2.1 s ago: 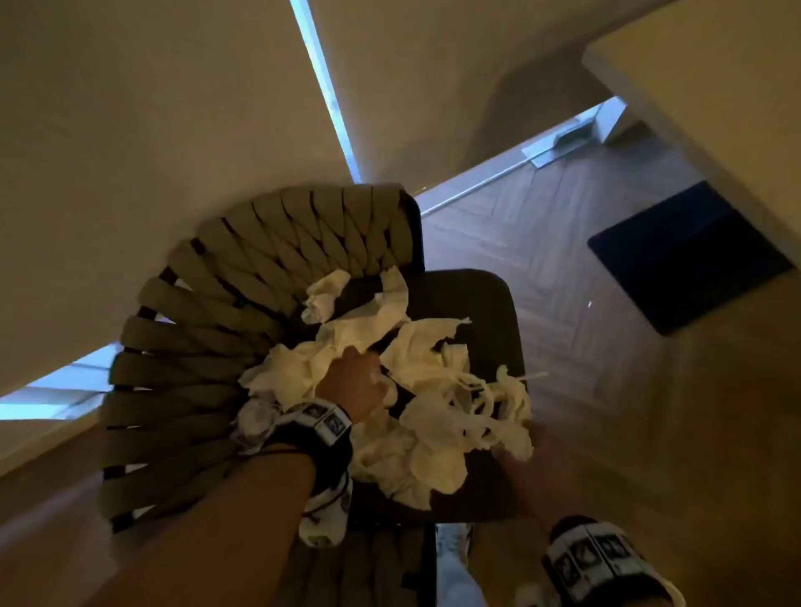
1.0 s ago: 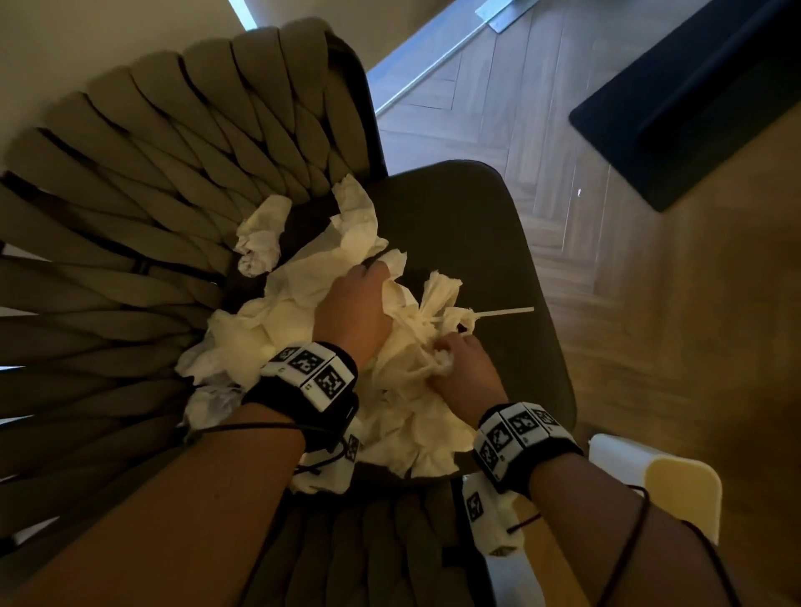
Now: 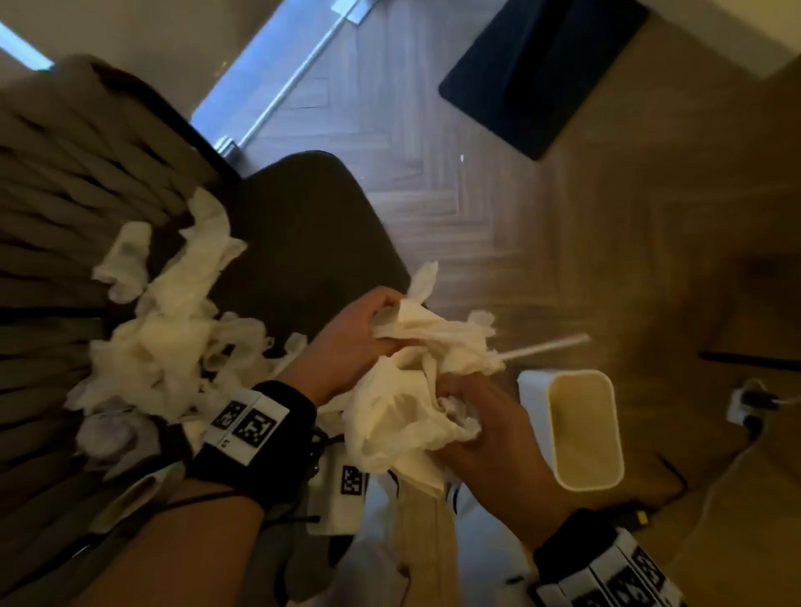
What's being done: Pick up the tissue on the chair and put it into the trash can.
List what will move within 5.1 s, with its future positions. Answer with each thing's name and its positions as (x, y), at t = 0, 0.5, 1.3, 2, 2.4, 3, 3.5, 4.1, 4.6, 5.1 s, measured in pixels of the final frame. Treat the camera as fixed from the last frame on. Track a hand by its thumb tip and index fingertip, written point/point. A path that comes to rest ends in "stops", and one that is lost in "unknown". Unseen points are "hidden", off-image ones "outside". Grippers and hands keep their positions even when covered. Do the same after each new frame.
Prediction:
tissue bunch with a straw: (419, 382) (611, 443) (590, 408) hidden hidden hidden hidden hidden hidden hidden
wad of white tissues: (282, 363) (282, 363) (282, 363) (282, 363) (281, 401) (163, 355) (178, 336) (274, 339) (296, 354) (612, 437)
long crumpled tissue: (194, 257) (194, 257) (194, 257) (194, 257) (194, 257) (194, 257) (208, 238) (302, 299) (296, 320) (592, 373)
left hand: (424, 340)/(420, 310) (610, 416)/(604, 398) (591, 403)/(576, 394) (354, 358)/(339, 328) (313, 396)/(311, 356) (257, 299)/(259, 284) (217, 281)/(205, 251) (282, 339)/(283, 286) (282, 341)/(287, 333) (560, 409)/(564, 383)
right hand: (421, 427)/(428, 400) (617, 456)/(611, 448) (588, 436)/(593, 422) (367, 360)/(365, 345) (333, 358)/(335, 339) (263, 338)/(260, 321) (308, 329)/(319, 307) (345, 333)/(367, 319) (352, 349)/(374, 328) (586, 440)/(591, 429)

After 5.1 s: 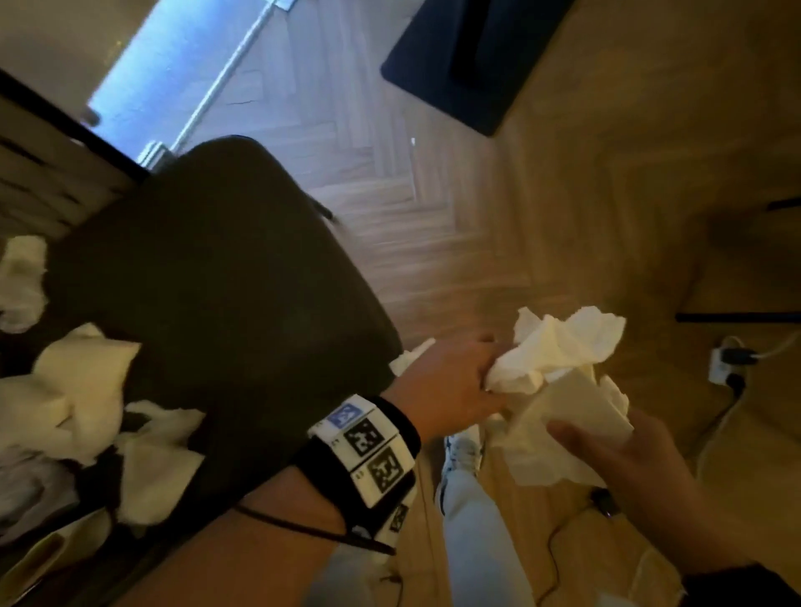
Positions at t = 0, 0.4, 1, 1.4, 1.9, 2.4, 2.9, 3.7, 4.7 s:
wad of white tissues: (563, 426) (611, 438) (579, 424) hidden hidden hidden hidden hidden hidden
long crumpled tissue: (551, 348) (599, 383) (564, 367) hidden hidden hidden hidden hidden hidden
folded cream napkin: (88, 382) (88, 382) (88, 382) (88, 382) (88, 382) (114, 357) (112, 384) (226, 325) (269, 361)
loose cream tissues: (28, 415) (28, 415) (28, 415) (28, 415) (28, 415) (31, 371) (65, 373) (125, 378) (167, 385)
left hand: (519, 394)/(522, 363) (582, 417)/(578, 406) (569, 410)/(550, 388) (529, 369)/(537, 368) (170, 385)/(151, 362) (120, 369)/(79, 349) (74, 393)/(58, 350) (121, 385)/(102, 344) (184, 401)/(158, 372)
right hand: (550, 427)/(557, 413) (606, 435)/(613, 432) (569, 431)/(578, 414) (529, 386)/(523, 390) (241, 389)/(242, 374) (121, 390)/(126, 352) (99, 393)/(110, 349) (213, 339)/(243, 291) (262, 380)/(288, 331)

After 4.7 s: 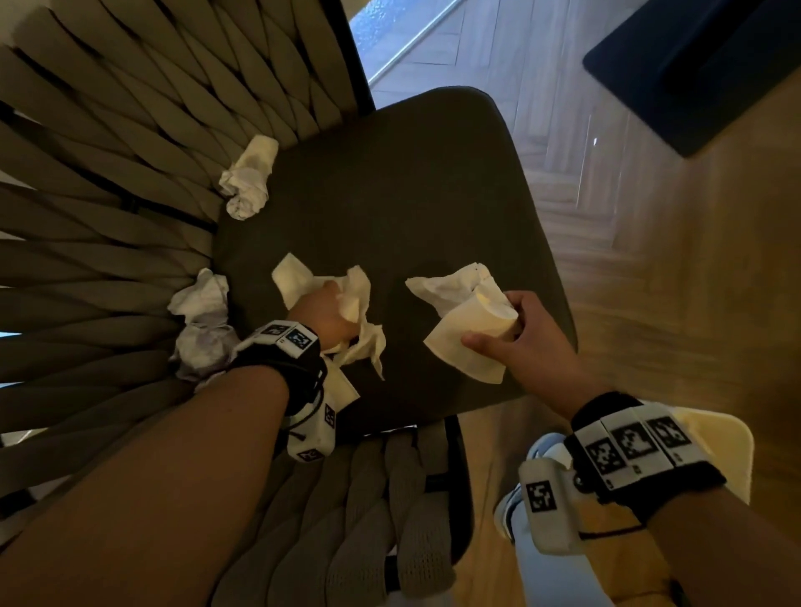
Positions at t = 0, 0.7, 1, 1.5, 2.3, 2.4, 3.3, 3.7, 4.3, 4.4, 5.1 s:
folded cream napkin: (469, 319) (491, 321) (503, 320) (595, 321) (777, 488) (757, 483) hidden hidden hidden hidden hidden
loose cream tissues: (338, 307) (422, 360) (427, 357) (496, 328) (798, 497) (772, 491) hidden hidden hidden hidden hidden
small crumpled paper ball: (245, 193) (245, 193) (245, 193) (245, 193) (245, 193) (245, 193) (245, 193) (245, 193) (295, 215) (311, 230) (332, 230)
small white tissue: (259, 155) (259, 155) (259, 155) (259, 155) (259, 155) (259, 155) (259, 155) (259, 155) (259, 155) (259, 155) (288, 187)
left hand: (358, 328)/(338, 293) (420, 400)/(441, 360) (438, 389)/(457, 355) (498, 332)/(491, 323) (790, 473)/(764, 465) (760, 466)/(736, 460) (683, 334)/(692, 344) (327, 193)/(318, 183) (282, 207)/(284, 208) (300, 221)/(306, 218) (274, 191)/(276, 196)
right hand: (466, 335)/(492, 296) (489, 340)/(517, 304) (500, 340)/(530, 306) (580, 339)/(612, 312) (720, 519)/(753, 521) (714, 517)/(740, 514) (677, 377)/(665, 370) (428, 267)/(422, 255) (297, 192)/(321, 181) (279, 186)/(307, 187) (320, 202)/(325, 198)

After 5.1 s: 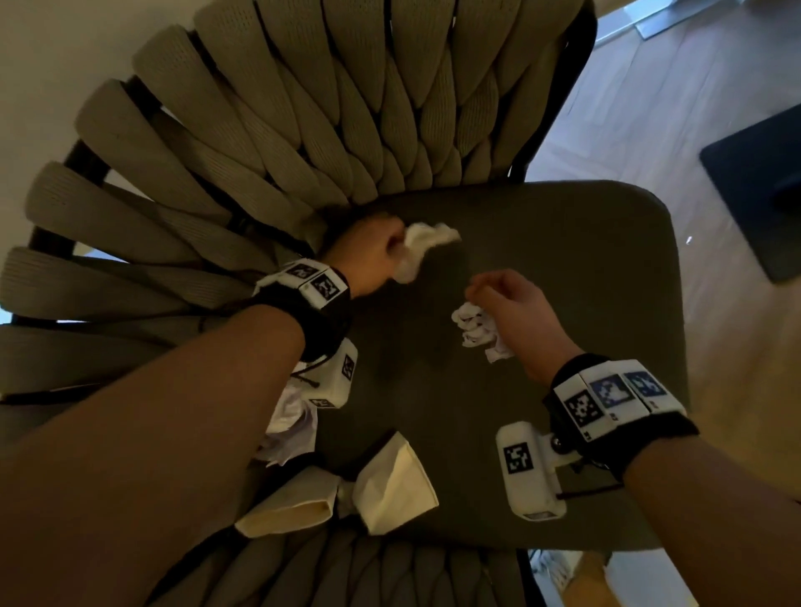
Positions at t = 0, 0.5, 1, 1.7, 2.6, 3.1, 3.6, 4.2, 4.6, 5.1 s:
small crumpled paper ball: (481, 329) (439, 369) (478, 442) outside outside hidden hidden hidden hidden hidden
small white tissue: (422, 245) (410, 334) (445, 398) outside hidden hidden hidden hidden hidden hidden
crumpled paper with purple print: (290, 426) (290, 426) (290, 426) (290, 426) hidden hidden (309, 436) (276, 563) (287, 497) (300, 413)
triangular folded tissue: (394, 486) (394, 486) (394, 486) (394, 486) (394, 486) (394, 487) (393, 489) (389, 497) (403, 492) (454, 436)
left hand: (403, 244)/(402, 248) (322, 382)/(313, 337) (298, 357)/(291, 335) outside outside (504, 396)/(481, 394) (316, 458)/(295, 420) (295, 585)/(329, 516) (304, 524)/(321, 466) (298, 445)/(311, 408)
right hand: (470, 287)/(468, 277) (421, 311)/(409, 318) (456, 373)/(447, 384) outside outside (576, 500)/(564, 480) (382, 474)/(399, 429) (386, 515)/(380, 469) (394, 476)/(390, 470) (376, 525)/(354, 461)

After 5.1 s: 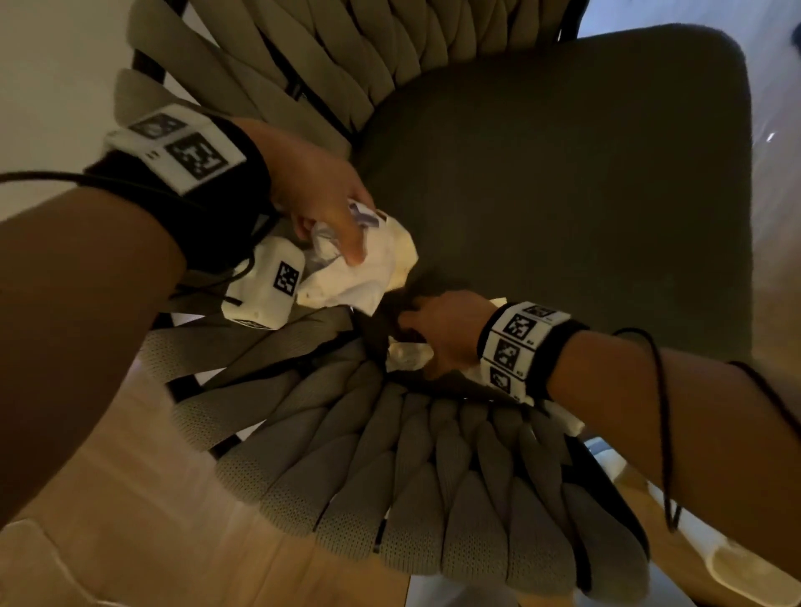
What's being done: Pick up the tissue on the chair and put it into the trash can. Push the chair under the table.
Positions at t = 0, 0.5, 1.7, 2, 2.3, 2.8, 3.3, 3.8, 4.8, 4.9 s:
woven-back chair: (488, 232) (488, 232) (488, 232) (488, 232) (488, 232) (488, 232) (510, 191) (529, 204) (516, 262) (521, 259)
crumpled paper with purple print: (357, 259) (434, 210) outside outside (784, 511) stops
triangular folded tissue: (498, 304) (528, 338) outside outside hidden hidden hidden hidden hidden hidden
left hand: (358, 266)/(366, 249) (435, 222)/(437, 179) outside outside outside outside outside outside (125, 198)/(206, 167) (135, 205)/(206, 170)
right hand: (425, 373)/(404, 325) (475, 305)/(468, 290) outside outside outside outside (61, 597)/(122, 524) (108, 333)/(179, 343) (142, 323)/(198, 331) (148, 328)/(208, 336)

